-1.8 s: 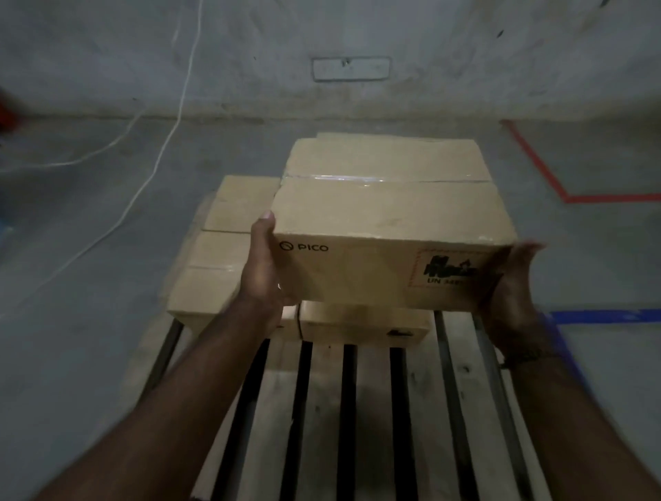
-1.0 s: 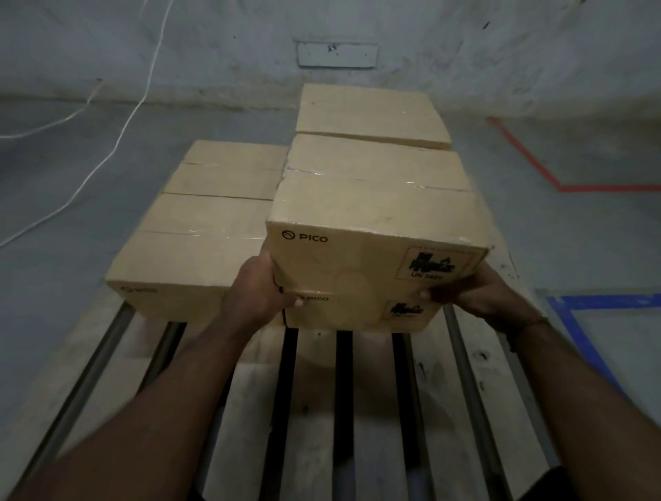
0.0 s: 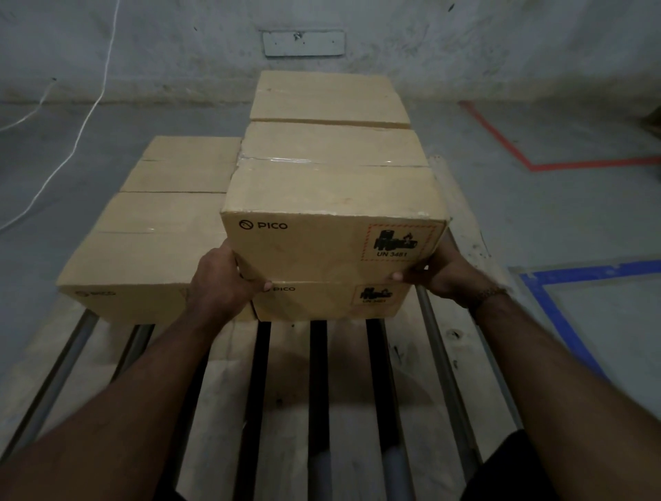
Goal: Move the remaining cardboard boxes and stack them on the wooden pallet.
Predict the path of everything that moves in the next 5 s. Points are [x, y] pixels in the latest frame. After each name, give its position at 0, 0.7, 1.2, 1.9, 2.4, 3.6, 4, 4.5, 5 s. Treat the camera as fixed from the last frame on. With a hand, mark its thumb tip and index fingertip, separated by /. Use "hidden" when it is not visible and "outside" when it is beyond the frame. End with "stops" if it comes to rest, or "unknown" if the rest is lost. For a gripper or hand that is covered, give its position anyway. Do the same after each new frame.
brown PICO cardboard box: [333, 198] [330, 198] [330, 199] [327, 198] [332, 198] [318, 211] stops
left hand: [275, 287]/[249, 248] [274, 286]/[253, 250] [273, 287]/[253, 251] [288, 285]/[249, 234] [293, 205]/[289, 201] unknown
right hand: [398, 279]/[399, 246] [397, 279]/[400, 245] [405, 284]/[406, 252] [407, 294]/[401, 252] [377, 217]/[395, 197] unknown

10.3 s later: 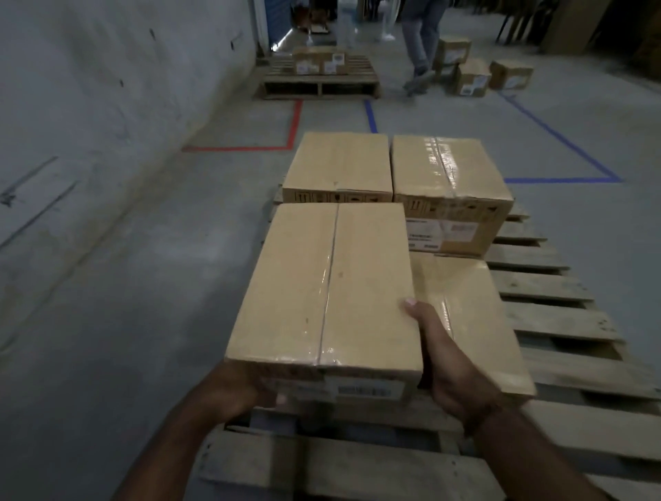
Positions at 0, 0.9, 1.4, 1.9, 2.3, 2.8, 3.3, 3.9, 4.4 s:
taped cardboard box with barcode labels: [328, 294] [325, 292] [330, 286] [328, 280] [328, 277] [328, 278] [326, 278] [331, 284] [398, 61]
left hand: [287, 412]/[285, 377] [281, 390]/[279, 358] [277, 388]/[270, 351] [279, 377]/[271, 344] [280, 376]/[271, 342] [278, 377]/[268, 343] [252, 376]/[268, 339] [314, 300]/[312, 294] [454, 45]/[437, 55]
right hand: [403, 297]/[382, 309] [376, 423]/[371, 342] [372, 400]/[380, 342] [367, 390]/[381, 318] [370, 385]/[385, 314] [366, 391]/[373, 324] [387, 383]/[389, 305] [397, 309]/[376, 308] outside/[630, 19]

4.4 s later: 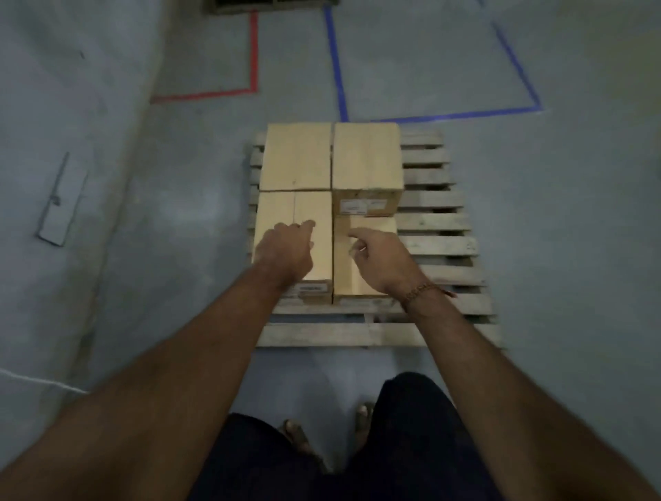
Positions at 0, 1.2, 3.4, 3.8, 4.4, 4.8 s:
left hand: [306, 241]/[309, 222] outside outside outside outside unknown
right hand: [358, 250]/[346, 234] outside outside outside outside outside

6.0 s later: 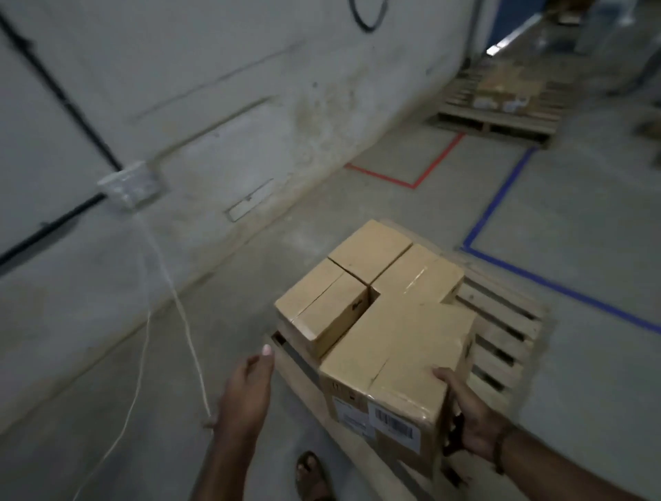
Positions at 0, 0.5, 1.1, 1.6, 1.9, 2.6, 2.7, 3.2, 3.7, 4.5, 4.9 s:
taped cardboard box with barcode labels: [401, 372] [366, 346] stops
left hand: [263, 340]/[266, 354] [323, 303]/[306, 295] [346, 331]/[313, 307] [348, 320]/[317, 304] [348, 319]/[318, 305] [347, 330]/[314, 300] [351, 318]/[318, 300] [349, 297]/[329, 295] stops
right hand: [426, 372]/[425, 392] [377, 348]/[388, 353] [381, 346]/[381, 351] [387, 336]/[397, 355] [374, 304]/[400, 280] [368, 307]/[387, 283] [369, 306]/[387, 284] [376, 309]/[387, 283] [385, 240]/[398, 236] [408, 246]/[422, 247] [380, 261]/[383, 244]

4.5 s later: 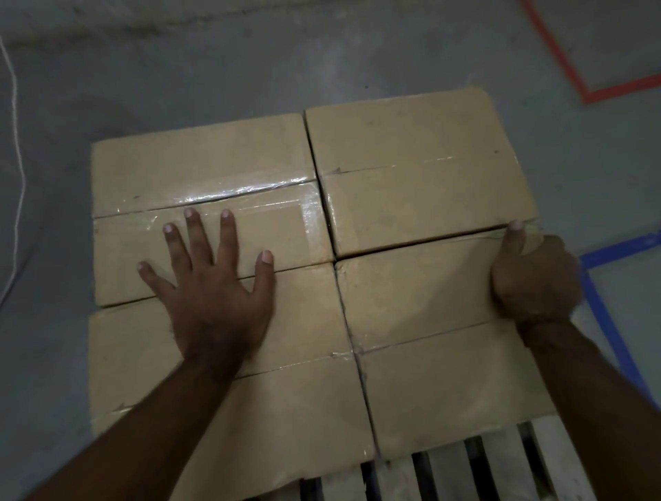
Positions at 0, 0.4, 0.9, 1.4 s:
left hand: [261, 255]/[219, 214] [262, 255]/[221, 215] [265, 255]/[232, 214] [263, 257]/[251, 216]
right hand: [524, 223]/[550, 248] [419, 215]/[464, 173] [343, 260]/[352, 207] [353, 251]/[354, 203]

